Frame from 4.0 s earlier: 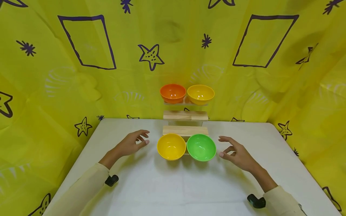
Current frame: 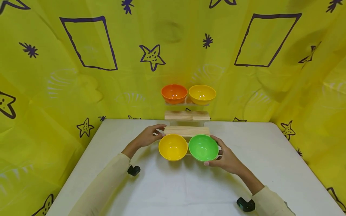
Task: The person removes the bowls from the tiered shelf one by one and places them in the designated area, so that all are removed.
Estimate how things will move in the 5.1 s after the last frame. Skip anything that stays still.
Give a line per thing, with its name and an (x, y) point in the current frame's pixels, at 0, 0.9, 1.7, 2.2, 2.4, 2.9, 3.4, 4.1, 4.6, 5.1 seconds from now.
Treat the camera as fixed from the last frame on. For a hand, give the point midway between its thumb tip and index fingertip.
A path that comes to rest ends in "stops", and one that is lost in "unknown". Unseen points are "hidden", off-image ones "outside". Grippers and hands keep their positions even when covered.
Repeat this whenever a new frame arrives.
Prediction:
green plastic bowl: (203, 148) (207, 151) (205, 163) (200, 170) (199, 172) (193, 180) (189, 184) (183, 186) (177, 188) (169, 191)
right hand: (210, 150) (214, 152) (213, 163) (209, 169) (207, 172) (202, 178) (198, 181) (190, 184) (183, 187) (176, 189)

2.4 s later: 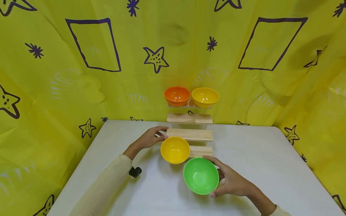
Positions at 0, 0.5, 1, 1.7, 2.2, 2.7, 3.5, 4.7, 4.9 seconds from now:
green plastic bowl: (201, 176) (196, 183) (192, 187) (185, 189) (179, 192) (171, 195) (162, 192) (157, 194) (157, 194)
right hand: (210, 176) (204, 182) (200, 185) (193, 187) (186, 190) (178, 193) (170, 190) (163, 192) (164, 191)

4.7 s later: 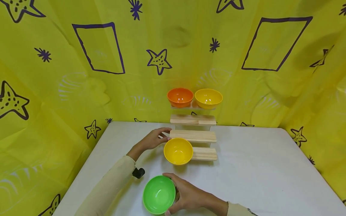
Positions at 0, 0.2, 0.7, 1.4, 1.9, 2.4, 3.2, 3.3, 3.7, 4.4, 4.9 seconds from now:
right hand: (166, 193) (167, 192) (168, 194) (172, 191) (182, 191) (192, 179) (199, 159) (198, 158) (196, 155) (190, 152) (186, 152)

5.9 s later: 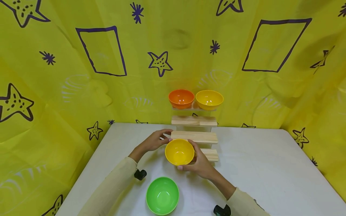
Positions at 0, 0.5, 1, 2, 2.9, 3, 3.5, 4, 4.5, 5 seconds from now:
yellow plastic bowl: (180, 152) (180, 152) (180, 153) (185, 154) (188, 156) (189, 156) (192, 159) (194, 164) (195, 166) (196, 171)
right hand: (185, 152) (185, 152) (186, 152) (191, 153) (194, 156) (194, 157) (198, 159) (201, 164) (202, 167) (203, 170)

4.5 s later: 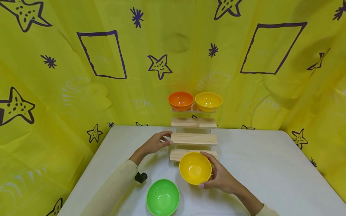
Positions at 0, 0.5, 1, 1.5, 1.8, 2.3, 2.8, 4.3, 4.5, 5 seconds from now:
yellow plastic bowl: (195, 168) (196, 172) (196, 176) (198, 180) (200, 182) (200, 188) (198, 195) (198, 197) stops
right hand: (202, 168) (203, 172) (204, 174) (205, 179) (206, 180) (207, 186) (206, 192) (204, 195) stops

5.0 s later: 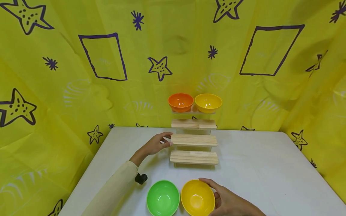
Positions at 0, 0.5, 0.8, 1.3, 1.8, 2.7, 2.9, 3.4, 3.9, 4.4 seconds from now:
right hand: (205, 196) (210, 193) (214, 182) (223, 156) (226, 134) (226, 106) (223, 103) (217, 99) (215, 99) (215, 101)

